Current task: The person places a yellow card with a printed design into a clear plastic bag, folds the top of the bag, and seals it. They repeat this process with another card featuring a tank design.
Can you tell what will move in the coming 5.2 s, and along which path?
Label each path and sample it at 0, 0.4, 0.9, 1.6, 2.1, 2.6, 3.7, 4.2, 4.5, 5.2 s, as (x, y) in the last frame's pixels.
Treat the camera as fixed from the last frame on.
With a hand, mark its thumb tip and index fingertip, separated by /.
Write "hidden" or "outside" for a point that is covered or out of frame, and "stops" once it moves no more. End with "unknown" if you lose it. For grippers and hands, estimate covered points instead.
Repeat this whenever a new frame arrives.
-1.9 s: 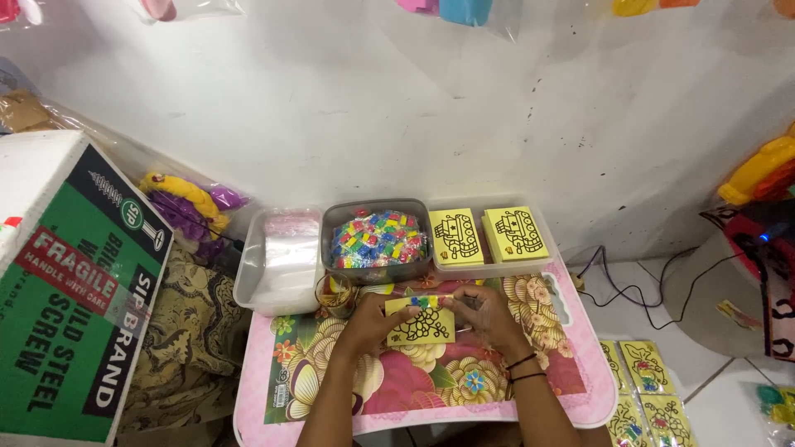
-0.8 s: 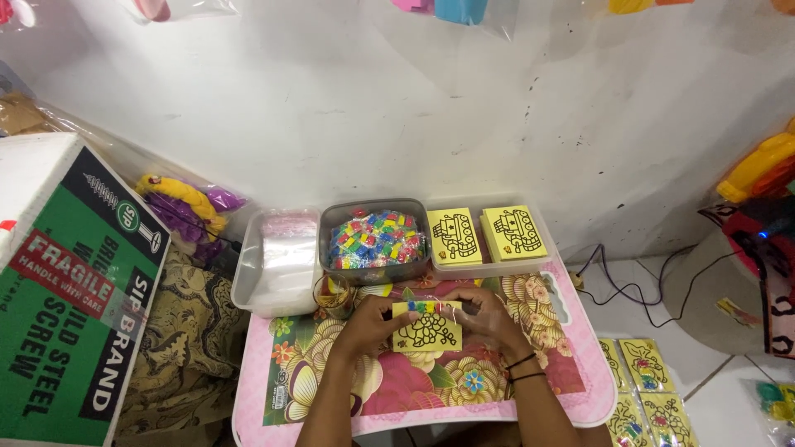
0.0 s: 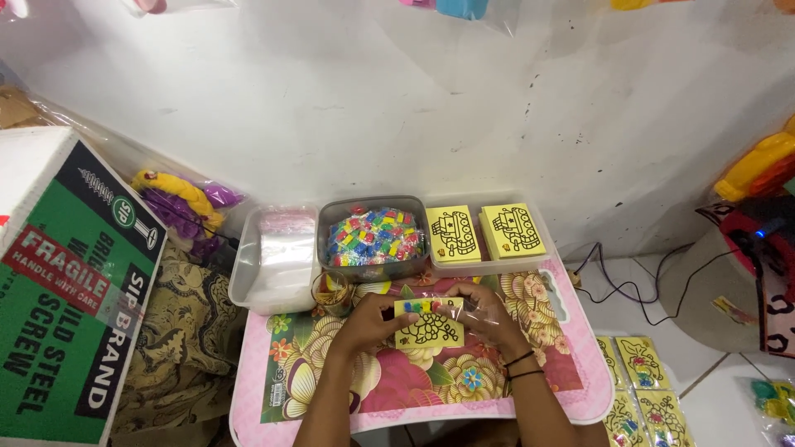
clear bag with yellow grape-design card and colorful packets: (430, 323) (430, 323) (429, 323) (431, 324) (429, 324) (429, 323) (420, 319) (411, 318) (408, 327) (402, 325)
left hand: (415, 315)/(402, 331) (417, 314)/(393, 331) (415, 317)/(401, 331) (417, 317)/(394, 332) (419, 315)/(386, 331) (419, 313)/(395, 330) (406, 309)/(403, 323) (393, 311)/(395, 321) (385, 308)/(383, 326) (385, 313)/(387, 294)
right hand: (438, 311)/(443, 307) (436, 308)/(444, 309) (442, 306)/(436, 300) (436, 308)/(441, 309) (439, 305)/(443, 310) (440, 302)/(441, 304) (510, 270)/(494, 277) (482, 239)/(474, 248) (359, 299)/(321, 282) (348, 298)/(336, 294)

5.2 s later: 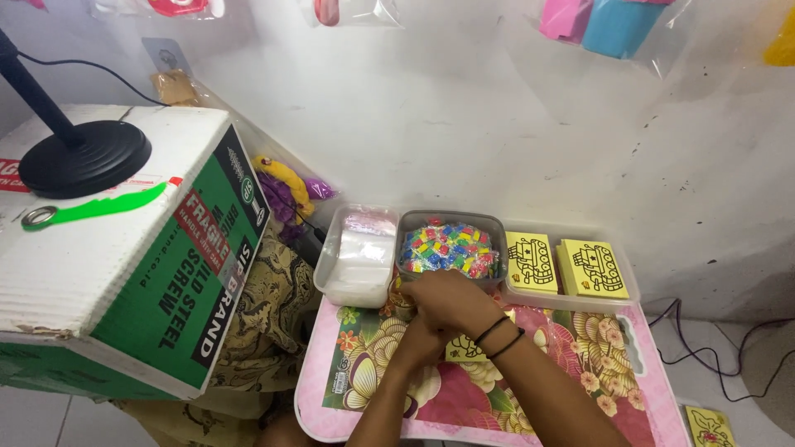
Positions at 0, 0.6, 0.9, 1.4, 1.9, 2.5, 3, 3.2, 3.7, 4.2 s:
clear bag with yellow grape-design card and colorful packets: (470, 348) (473, 345) (481, 339) stops
thin wooden stick: hidden hidden (449, 304) (573, 330) (565, 331) stops
left hand: (456, 332)/(458, 313) (460, 330)/(459, 308) (465, 331)/(464, 335) (466, 330)/(463, 339) (466, 330)/(461, 341) (468, 331)/(463, 339) (468, 330)/(460, 343) stops
right hand: (428, 309)/(415, 303) (417, 303)/(416, 300) (460, 300)/(458, 296) (578, 334)/(581, 341) (571, 341)/(577, 349) (573, 337)/(580, 347) (571, 342)/(574, 342) (572, 343)/(573, 339) stops

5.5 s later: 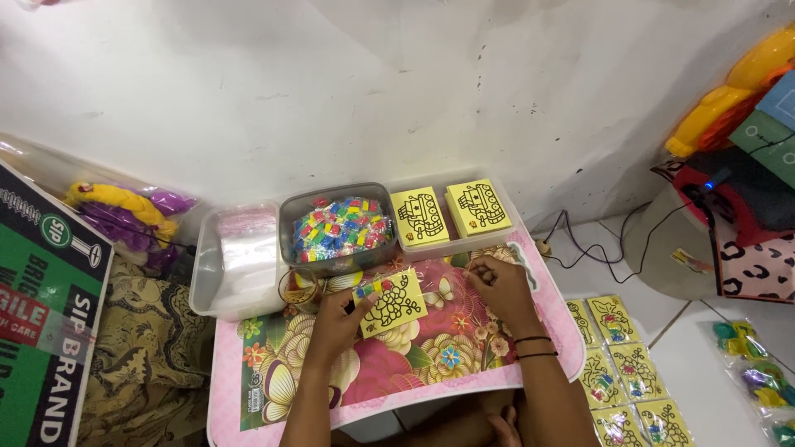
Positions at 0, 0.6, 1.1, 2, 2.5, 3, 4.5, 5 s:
left hand: (372, 293)/(366, 321) (369, 295)/(369, 318) (367, 290)/(372, 307) (366, 295)/(371, 304) (378, 310)/(371, 301) (386, 318)/(383, 298) (381, 306)/(376, 297) (380, 305)/(375, 296)
right hand: (470, 277)/(469, 271) (469, 275)/(477, 248) (468, 278)/(468, 269) (419, 304)/(414, 295) (410, 312)/(402, 303) (404, 319)/(392, 310) (415, 288)/(415, 283) (415, 289)/(410, 284)

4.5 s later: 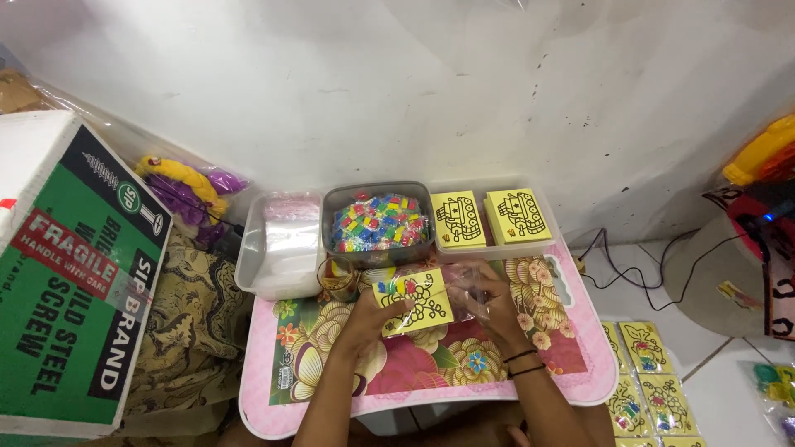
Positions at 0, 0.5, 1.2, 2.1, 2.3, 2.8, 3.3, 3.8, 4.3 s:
clear bag with yellow grape-design card and colorful packets: (414, 302) (413, 303) (413, 303) (409, 289) (417, 285) (436, 309) (432, 310) stops
left hand: (413, 305)/(408, 296) (411, 304)/(406, 295) (412, 306)/(407, 295) (400, 293)/(398, 288) (401, 289)/(401, 294) (418, 308)/(422, 283) stops
right hand: (449, 292)/(449, 287) (449, 292)/(444, 287) (450, 295)/(438, 297) (480, 281)/(468, 275) (459, 288)/(482, 257) (454, 292)/(485, 241) (449, 298)/(470, 244) (452, 297)/(466, 243) (448, 298)/(462, 246)

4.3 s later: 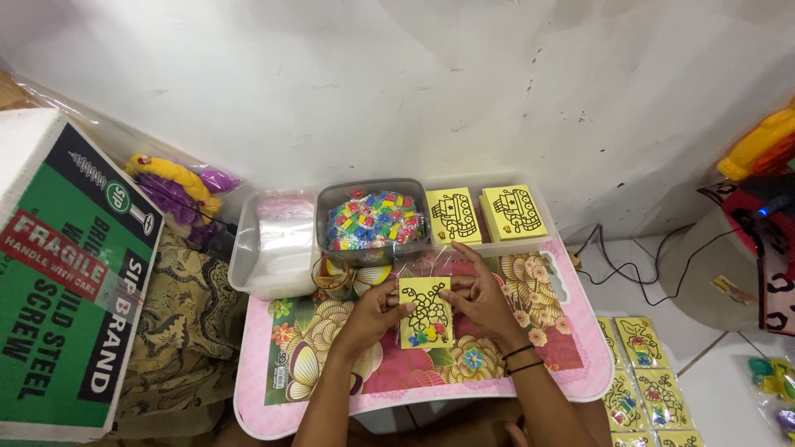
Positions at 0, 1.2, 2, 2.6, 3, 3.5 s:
left hand: (412, 306)/(416, 281) (402, 286)/(410, 283) (398, 287)/(406, 285) (400, 285)/(407, 291) stops
right hand: (444, 295)/(457, 243) (448, 291)/(448, 279) (448, 282)/(445, 266) (444, 289)/(446, 291) (449, 280)/(446, 288) (450, 279)/(447, 288)

